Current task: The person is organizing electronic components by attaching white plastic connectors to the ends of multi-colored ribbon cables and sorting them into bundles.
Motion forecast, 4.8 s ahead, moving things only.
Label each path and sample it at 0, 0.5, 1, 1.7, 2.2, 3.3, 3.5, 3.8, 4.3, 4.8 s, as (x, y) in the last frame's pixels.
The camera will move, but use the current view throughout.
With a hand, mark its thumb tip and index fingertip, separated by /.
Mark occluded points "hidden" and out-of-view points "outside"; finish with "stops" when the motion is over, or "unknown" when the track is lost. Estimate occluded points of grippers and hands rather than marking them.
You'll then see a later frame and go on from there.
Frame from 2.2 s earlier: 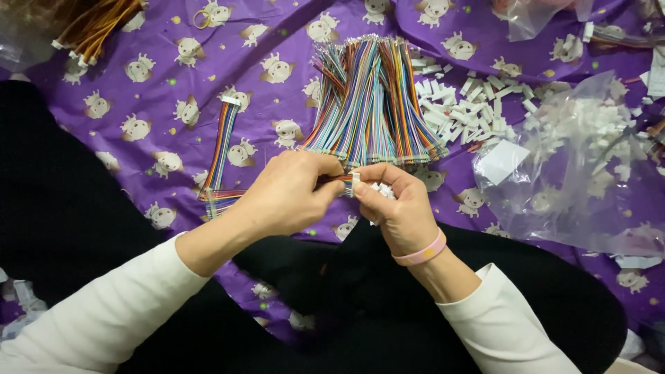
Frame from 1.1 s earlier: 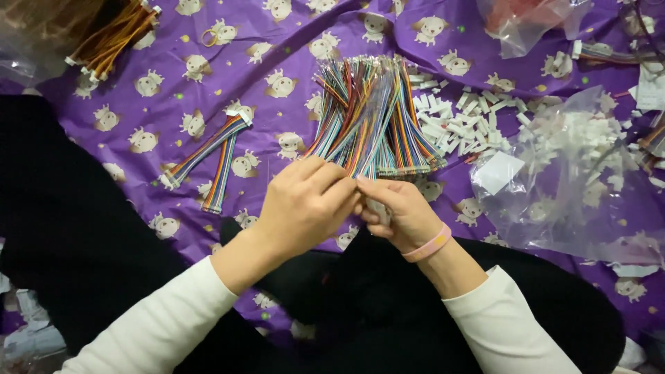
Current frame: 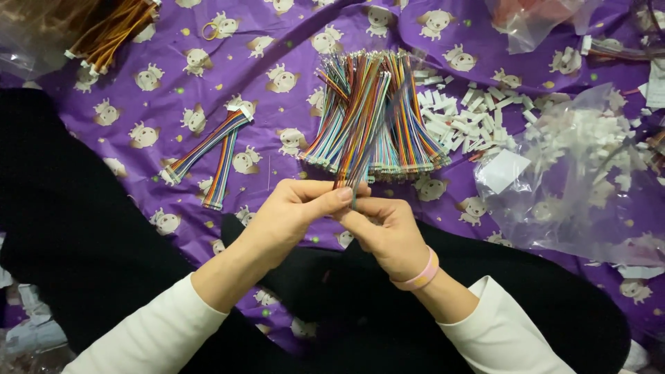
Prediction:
rainbow ribbon cable: (374, 140) (336, 137) (327, 145) (328, 239) (320, 250) (302, 219) (304, 223) (307, 227) (304, 229) (295, 220)
handful of white plastic connectors: hidden hidden hidden (412, 213) hidden (396, 206) (400, 211) (394, 198) (397, 207) (410, 211)
white plastic connector: hidden hidden hidden hidden hidden (383, 183) (377, 186) (358, 193) (356, 203) (367, 200)
left hand: (348, 189)/(361, 191) (346, 187)/(357, 190) (334, 163)/(345, 171) (373, 200)/(379, 207) (372, 212)/(375, 222) (347, 194)/(355, 195) (350, 208)/(357, 209) (356, 216)/(365, 217) (356, 224)/(365, 225) (345, 219)/(351, 222)
right hand: (342, 213)/(334, 216) (336, 223)/(333, 230) (329, 232)/(327, 242) (380, 169)/(369, 177) (382, 171)/(366, 178) (392, 181)/(366, 160) (380, 184)/(370, 173) (369, 195)/(362, 187) (370, 213)/(353, 200) (377, 206)/(367, 195)

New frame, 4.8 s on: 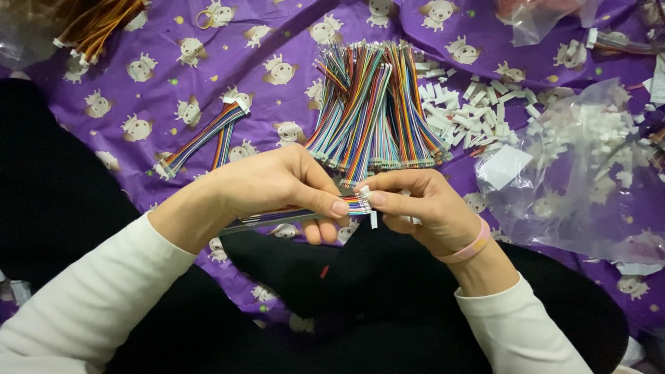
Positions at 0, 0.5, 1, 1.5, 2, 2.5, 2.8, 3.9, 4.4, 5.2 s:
rainbow ribbon cable: (291, 215) (288, 212) (285, 214) (287, 214) (285, 215) (282, 213) (341, 201) (344, 192) stops
handful of white plastic connectors: (408, 206) (406, 193) (404, 195) (408, 205) (407, 205) (402, 194) (401, 197) (393, 201) (391, 207) (391, 201)
left hand: (342, 214)/(348, 217) (341, 208)/(342, 216) (337, 211)/(338, 219) (340, 207)/(346, 210) (339, 208)/(345, 211) (337, 206)/(341, 212) (335, 208)/(334, 217) (335, 201)/(339, 211) (336, 200)/(331, 216) (335, 198)/(338, 213)
right hand: (375, 201)/(364, 189) (374, 201)/(366, 188) (371, 201)/(364, 190) (370, 193)/(362, 182) (370, 194)/(363, 184) (367, 192)/(361, 181) (365, 200)/(359, 188) (354, 189)/(354, 181) (352, 198)/(349, 189) (353, 196)/(350, 187)

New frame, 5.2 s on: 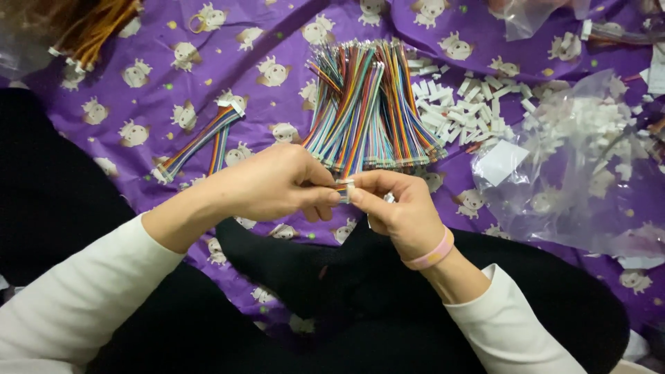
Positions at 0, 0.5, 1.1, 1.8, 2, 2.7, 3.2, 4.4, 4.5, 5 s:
rainbow ribbon cable: (341, 192) (200, 183) (232, 183) (227, 196) (224, 200) (321, 200) (219, 205) (300, 200) stops
left hand: (332, 196)/(335, 211) (332, 196)/(338, 207) (333, 187)/(329, 200) (336, 183)/(332, 193) (335, 187)/(336, 196) (328, 181)/(328, 193) (334, 183)/(331, 188) (329, 178)/(335, 181) stops

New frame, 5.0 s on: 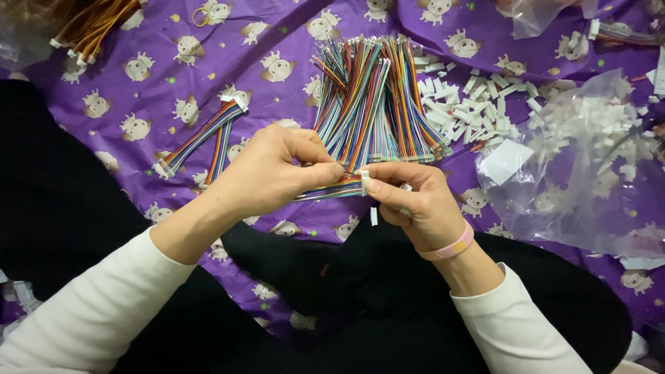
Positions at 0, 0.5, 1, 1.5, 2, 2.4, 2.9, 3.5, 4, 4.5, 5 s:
rainbow ribbon cable: (312, 194) (232, 186) (236, 187) (239, 190) (246, 108) (197, 114) stops
rainbow ribbon cable: (369, 119) (369, 119) (369, 119) (369, 119) (369, 119) (373, 113) (380, 97) (348, 118) (328, 201) (332, 210) (333, 213)
white plastic connector: (365, 182) (365, 179) (363, 178) (358, 181) (263, 101) (236, 79) stops
left hand: (337, 174)/(341, 179) (345, 174)/(345, 183) (344, 171)/(345, 186) (340, 174)/(342, 186) (256, 112)/(253, 109) (351, 168)/(352, 160) (361, 168)/(367, 162) (354, 142)/(364, 149) (376, 146)/(383, 154) (378, 170)/(388, 173) (376, 175)/(385, 177)
right hand: (367, 187)/(363, 173) (364, 182)/(363, 170) (361, 182)/(360, 170) (357, 184)/(357, 173) (415, 129)/(403, 129) (388, 146)/(379, 167) (363, 179)/(356, 176) (344, 195)/(352, 214) (398, 142)/(394, 163) (391, 155)/(390, 153) (385, 152)/(381, 152)

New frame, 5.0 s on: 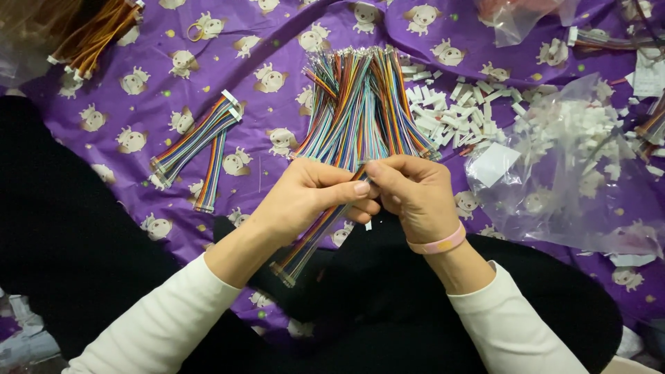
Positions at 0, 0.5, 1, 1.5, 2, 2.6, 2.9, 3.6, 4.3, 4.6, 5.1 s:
rainbow ribbon cable: (320, 226) (318, 225) (319, 226) (317, 227) (314, 225) (355, 173) (291, 212) (292, 221) (286, 214) (290, 219) (345, 202)
handful of white plastic connectors: hidden hidden hidden hidden hidden (392, 197) (380, 203) (380, 217) (413, 178) (389, 199) (386, 217)
white plastic connector: hidden hidden hidden hidden hidden hidden (363, 176) (383, 174) (404, 171) (368, 183) (347, 189)
left hand: (363, 188)/(373, 189) (360, 188)/(371, 187) (362, 189)/(373, 188) (365, 192)/(375, 196) (363, 190)/(371, 193) (355, 180)/(362, 181) (338, 181)/(347, 179) (341, 205)/(353, 203) (332, 191)/(341, 192) (339, 199)/(347, 201) (344, 208)/(352, 210)
right hand: (372, 164)/(369, 165) (374, 169)/(371, 166) (378, 167)/(373, 161) (376, 157)/(364, 167) (378, 155)/(370, 173) (379, 153)/(370, 156) (361, 183)/(351, 159) (347, 197)/(343, 186) (400, 152)/(386, 154) (371, 185)/(355, 168) (356, 201)/(345, 190)

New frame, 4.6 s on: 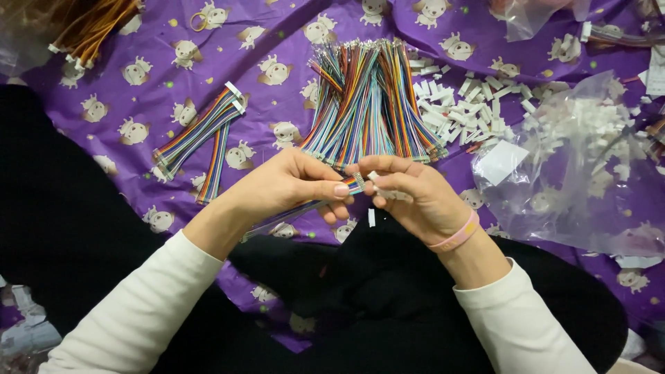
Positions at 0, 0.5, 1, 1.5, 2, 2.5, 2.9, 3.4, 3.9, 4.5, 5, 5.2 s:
rainbow ribbon cable: (298, 211) (354, 195) (290, 206) (288, 204) (287, 204) (286, 202) (286, 204) (293, 204) (343, 195) (346, 190) (303, 201) (350, 189)
handful of white plastic connectors: (395, 194) (391, 213) hidden hidden hidden hidden hidden hidden hidden hidden hidden hidden
white plastic connector: (374, 178) (352, 184) (362, 187) (362, 187) (361, 186) (359, 184) (359, 183) (356, 191) (355, 193) (356, 186) (365, 184) (359, 176)
left hand: (345, 193)/(353, 195) (351, 202)/(358, 204) (337, 201)/(344, 205) (338, 198)/(343, 204) (338, 198)/(341, 204) (337, 198)/(340, 203) (337, 198)/(339, 201) (335, 202)/(335, 207) (332, 201)/(334, 207) (335, 196)/(340, 204) (339, 198)/(343, 199) (342, 196)/(347, 196)
right hand: (378, 179)/(362, 163) (362, 196)/(351, 185) (369, 192)/(361, 175) (371, 192)/(363, 174) (370, 191)/(363, 174) (365, 189)/(361, 173) (366, 185)/(361, 172) (360, 194)/(353, 178) (354, 196)/(353, 182) (357, 191)/(356, 176) (365, 184)/(356, 171) (365, 177)/(360, 173)

